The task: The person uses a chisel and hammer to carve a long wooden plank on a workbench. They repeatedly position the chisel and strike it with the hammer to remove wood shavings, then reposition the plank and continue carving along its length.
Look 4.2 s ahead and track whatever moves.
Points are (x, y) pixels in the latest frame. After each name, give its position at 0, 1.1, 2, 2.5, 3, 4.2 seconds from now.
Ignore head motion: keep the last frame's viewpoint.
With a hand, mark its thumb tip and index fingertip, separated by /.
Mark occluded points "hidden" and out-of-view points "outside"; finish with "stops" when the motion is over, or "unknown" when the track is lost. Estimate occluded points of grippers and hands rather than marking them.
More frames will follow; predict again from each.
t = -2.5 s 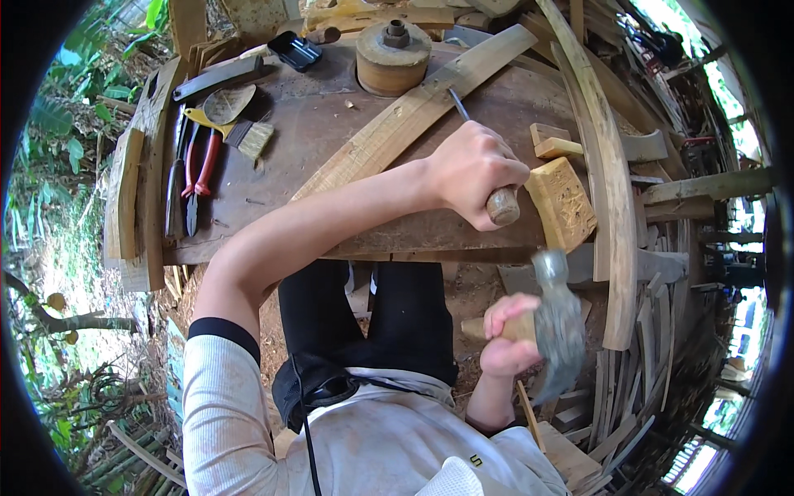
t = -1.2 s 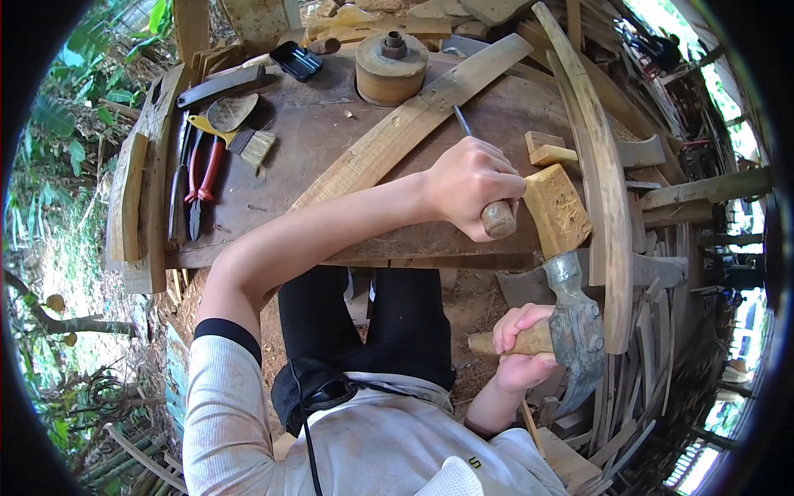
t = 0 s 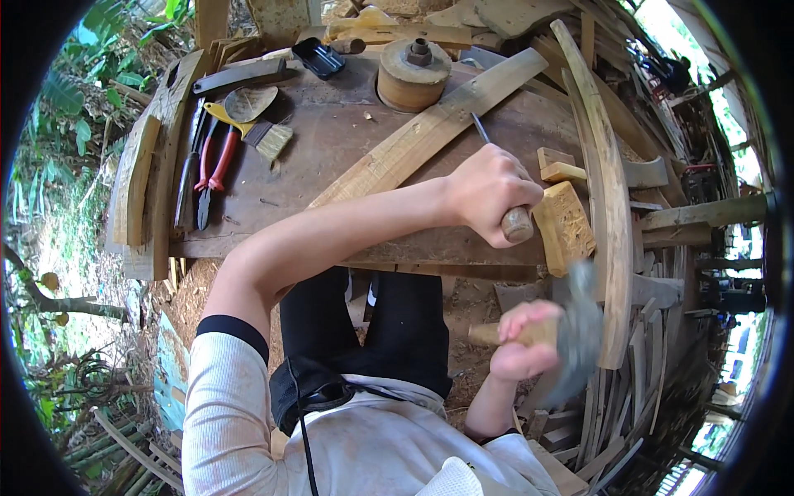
claw hammer with wooden handle: (566, 332) (504, 298) (504, 294) (522, 313) (532, 313) (512, 302)
chisel with wooden handle: (498, 172) (483, 170) (488, 169) (492, 166) (488, 176) (455, 171)
left hand: (516, 224)/(510, 207) (505, 238)/(500, 212) (505, 230)/(503, 208) (503, 226)/(502, 205) (498, 238)/(499, 212) (501, 190)/(465, 196)
right hand: (555, 351)/(527, 310) (493, 322)/(475, 316) (490, 317)/(474, 313) (512, 316)/(487, 300) (523, 317)/(495, 303) (523, 310)/(487, 306)

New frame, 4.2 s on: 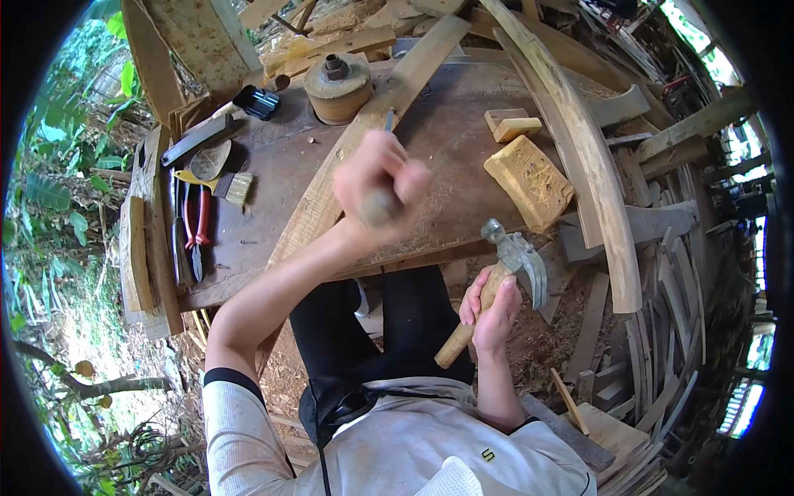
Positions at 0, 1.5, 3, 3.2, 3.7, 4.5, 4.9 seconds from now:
claw hammer with wooden handle: (502, 273) (499, 270) (522, 344) (529, 387) (506, 352) (493, 316) (517, 352)
chisel with wooden handle: (385, 165) (415, 195) (418, 190) (424, 186) (421, 180) (416, 185) (416, 179)
left hand: (434, 167)/(404, 184) (445, 240)/(430, 236) (447, 242)/(433, 227) (453, 239)/(438, 221) (447, 236)/(434, 215) (451, 239)/(435, 220) (451, 231)/(433, 211)
right hand: (514, 278)/(480, 283) (508, 279)/(473, 287) (497, 345)/(485, 336) (493, 395)/(497, 363) (464, 331)/(464, 322) (464, 329)/(457, 319) (488, 362)/(478, 338)

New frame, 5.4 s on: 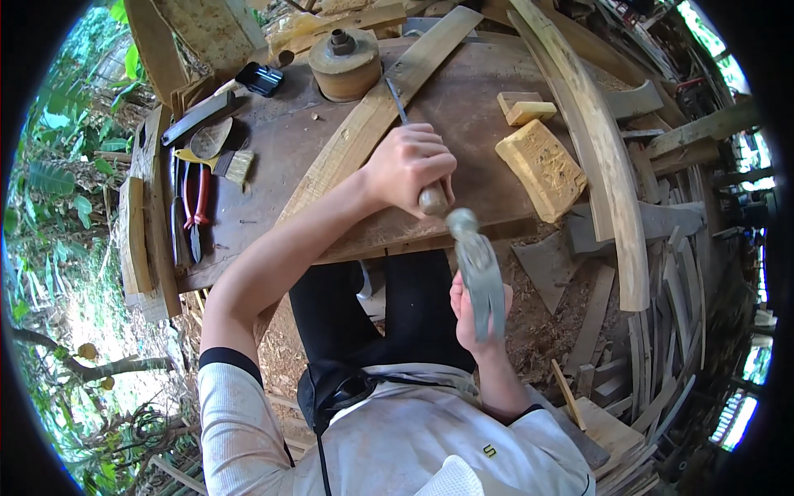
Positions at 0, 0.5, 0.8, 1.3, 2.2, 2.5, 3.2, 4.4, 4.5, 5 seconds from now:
claw hammer with wooden handle: (478, 270) (494, 304) (525, 364) (523, 377) (496, 359) (440, 331) (440, 331) (455, 294) (459, 297) (467, 377)
chisel with wooden handle: (412, 143) (428, 165) (424, 165) (430, 163) (412, 145) (410, 145) (413, 145) (421, 169) (424, 173) (428, 173)
left hand: (453, 198)/(438, 179) (463, 222)/(446, 204) (461, 223)/(443, 205) (456, 218)/(444, 200) (442, 210)/(429, 184) (440, 203)/(426, 181) (438, 189)/(422, 176) (448, 227)/(434, 207) (450, 228)/(434, 209) (453, 222)/(437, 210)
right hand: (459, 302)/(458, 291) (462, 309)/(460, 301) (493, 361)/(482, 345) (481, 378)/(483, 353) (448, 352)/(467, 326) (427, 349)/(439, 316) (429, 313)/(436, 294) (445, 319)/(449, 297) (448, 320)/(452, 299) (448, 376)/(456, 336)

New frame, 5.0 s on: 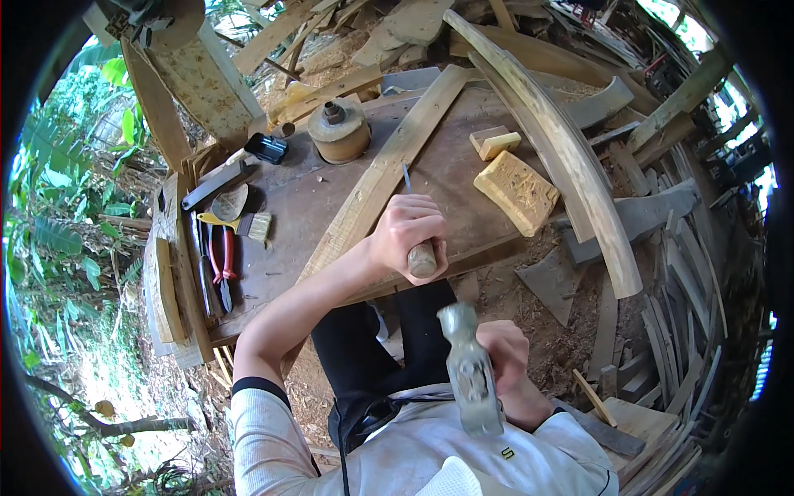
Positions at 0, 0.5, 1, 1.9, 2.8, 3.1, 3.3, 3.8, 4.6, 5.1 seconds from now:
claw hammer with wooden handle: (473, 371) (441, 333) (467, 348) (459, 333) (465, 309) (482, 305) (476, 306) (454, 315) (424, 328) (417, 329)
chisel with wooden handle: (413, 213) (402, 201) (410, 197) (413, 195) (421, 196) (421, 183) (361, 190) (357, 205) (345, 212) (346, 209)
left hand: (441, 250)/(425, 242) (437, 242)/(419, 226) (433, 229)/(422, 225) (444, 239)/(431, 226) (456, 231)/(444, 217) (458, 205)/(448, 201) (391, 196)/(384, 196) (362, 210)/(358, 193) (353, 215)/(356, 209) (351, 215)/(357, 206)
right hand: (456, 371)/(458, 340) (435, 333)/(436, 319) (438, 326)/(443, 317) (445, 325)/(451, 321) (454, 324)/(453, 316) (470, 321)/(465, 318) (466, 322)/(463, 320) (446, 325)/(448, 318) (423, 338)/(426, 325) (419, 339)/(423, 326)

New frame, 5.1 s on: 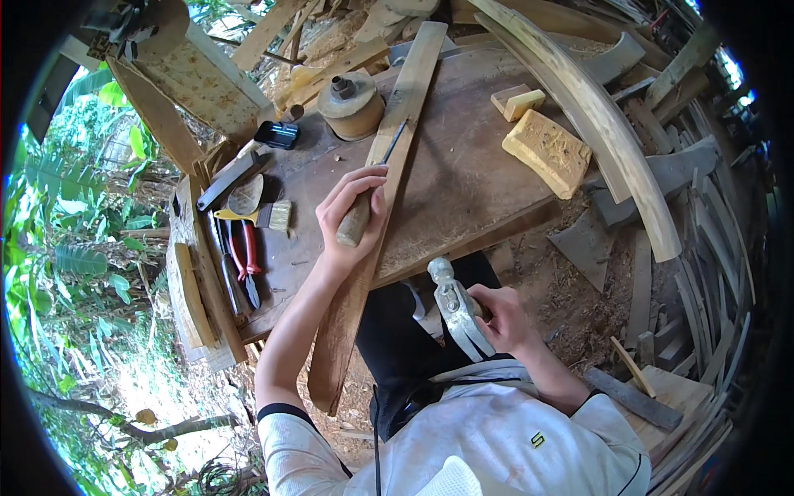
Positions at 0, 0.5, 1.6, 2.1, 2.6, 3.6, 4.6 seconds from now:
claw hammer with wooden handle: (458, 308) (399, 341) (389, 311) (391, 298) (393, 261) (502, 266) (516, 320)
chisel with wooden handle: (371, 186) (372, 189) (380, 180) (384, 177) (385, 175) (433, 198) (437, 198)
left hand: (377, 192)/(382, 181) (380, 189)/(385, 181) (396, 185)/(396, 173) (399, 177)/(400, 165) (405, 182)/(401, 167) (471, 210)/(451, 218) (471, 201)/(458, 214)
right hand: (461, 318)/(464, 304) (402, 370)/(414, 333) (385, 321)/(406, 295) (388, 311)/(411, 283) (400, 293)/(423, 270) (494, 284)/(490, 281) (507, 330)/(500, 308)

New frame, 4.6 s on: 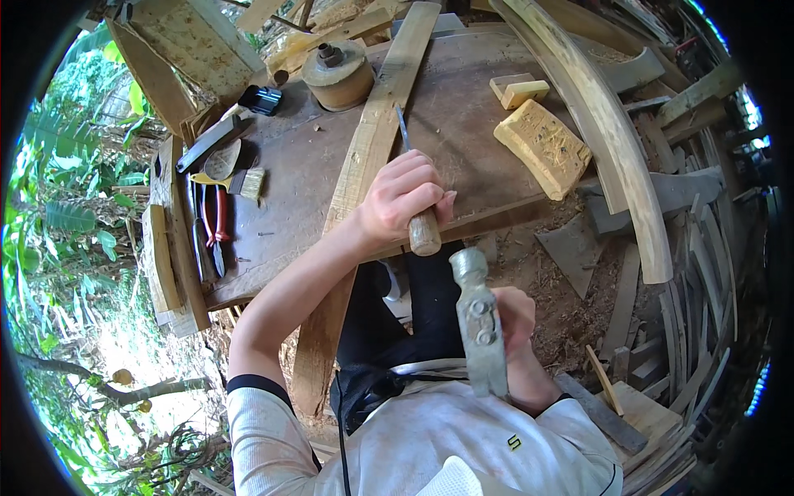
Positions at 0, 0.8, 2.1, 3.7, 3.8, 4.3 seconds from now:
claw hammer with wooden handle: (481, 322) (449, 338) (423, 276) (372, 368) (372, 372) (363, 349)
chisel with wooden handle: (412, 180) (407, 170) (395, 153) (380, 168) stops
left hand: (450, 188)/(433, 200) (441, 167)/(425, 189) (425, 146)/(412, 168) (401, 160)/(385, 181) (395, 155)/(380, 177) (394, 150)/(381, 175)
right hand: (469, 333)/(467, 307) (429, 338)/(440, 312) (420, 296)/(430, 282) (369, 395)/(389, 342) (370, 401)/(387, 342) (364, 361)/(385, 320)

